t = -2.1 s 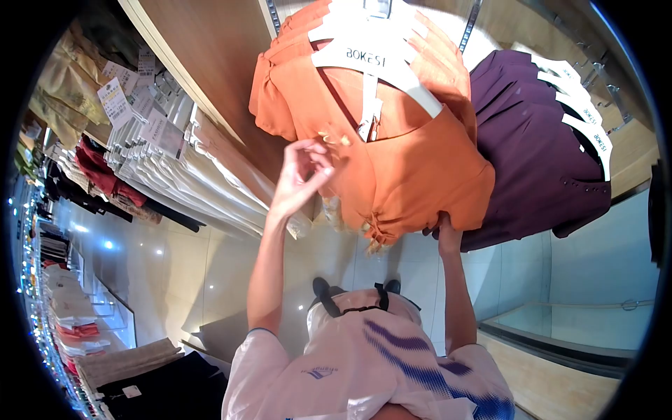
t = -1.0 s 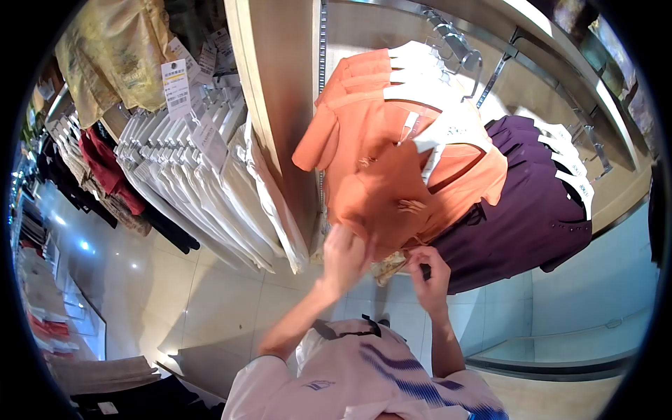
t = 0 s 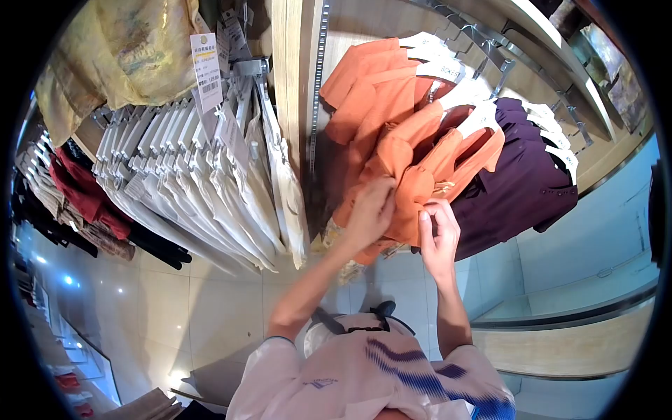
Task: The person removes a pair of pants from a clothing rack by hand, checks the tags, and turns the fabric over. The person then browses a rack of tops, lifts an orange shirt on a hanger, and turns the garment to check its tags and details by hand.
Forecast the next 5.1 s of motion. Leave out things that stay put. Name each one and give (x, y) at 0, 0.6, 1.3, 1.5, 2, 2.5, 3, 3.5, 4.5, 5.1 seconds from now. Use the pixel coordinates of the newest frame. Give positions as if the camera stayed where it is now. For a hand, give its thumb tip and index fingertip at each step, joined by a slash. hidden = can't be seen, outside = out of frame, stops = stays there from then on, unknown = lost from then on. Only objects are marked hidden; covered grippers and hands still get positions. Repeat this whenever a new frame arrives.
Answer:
orange dress with floral skirt on white hanger: (443, 184) (439, 176) (442, 179) (442, 174) (437, 176) (457, 182) (492, 181) (508, 237) (471, 398) outside
orange dress with floral skirt on white hanger: (397, 157) (405, 151) (375, 142) (370, 132) hidden hidden hidden (392, 140) stops
left hand: (392, 194)/(394, 183) (395, 206)/(397, 195) (379, 200)/(378, 191) (370, 192)/(365, 185) (341, 159)/(332, 158) (411, 127)/(395, 116) (455, 118)/(443, 104) (427, 157)/(422, 130) outside unknown
right hand: (426, 210)/(427, 214) (392, 200)/(416, 190) (393, 204)/(401, 186) (399, 211)/(406, 190) (509, 159)/(518, 144) (499, 153)/(505, 145) (527, 158)/(530, 148) (548, 242)/(532, 216) (385, 301)/(373, 270) (379, 336)/(365, 328)

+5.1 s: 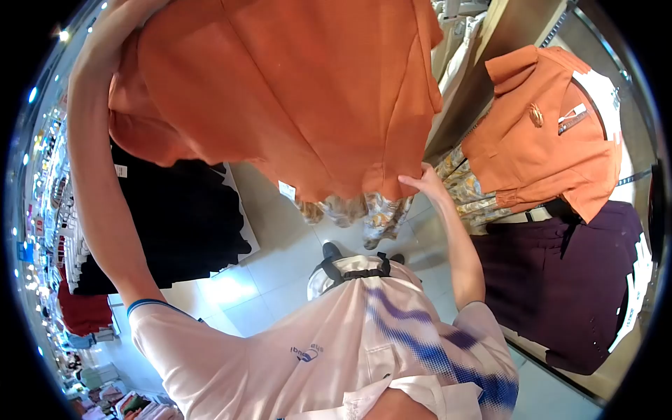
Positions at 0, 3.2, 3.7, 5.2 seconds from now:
orange dress with floral skirt on white hanger: (294, 100) (285, 143) (315, 118) (344, 227)
right hand: (402, 174)/(401, 162) (351, 215)/(347, 205) (397, 184)/(403, 169) (448, 207)/(458, 187)

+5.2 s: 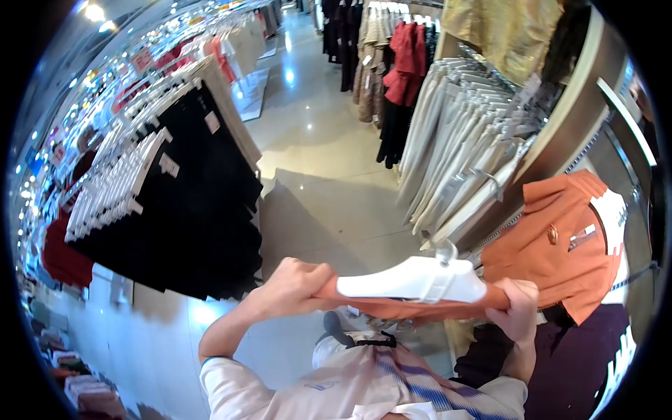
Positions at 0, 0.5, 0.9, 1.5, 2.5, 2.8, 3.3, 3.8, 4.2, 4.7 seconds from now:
orange dress with floral skirt on white hanger: (415, 309) (401, 313) (410, 288) (399, 209) (440, 265) (459, 263) (513, 289) (558, 306) (571, 295) (570, 287)
left hand: (327, 295)/(329, 279) (333, 307)/(329, 289) (354, 276)/(334, 268) (408, 265)/(396, 255) (409, 173)/(385, 160) (441, 175)/(411, 162) (506, 213)/(488, 194) (540, 226)/(533, 198) (479, 265)/(474, 248) (428, 286)/(422, 276)
right hand: (485, 306)/(496, 294) (483, 303)/(492, 291) (507, 254)/(522, 234) (393, 228)/(406, 204) (508, 227)/(495, 205) (541, 267)/(552, 244) (562, 297)/(575, 290) (604, 315)/(611, 314) (615, 301)/(620, 301) (609, 293)/(615, 293)

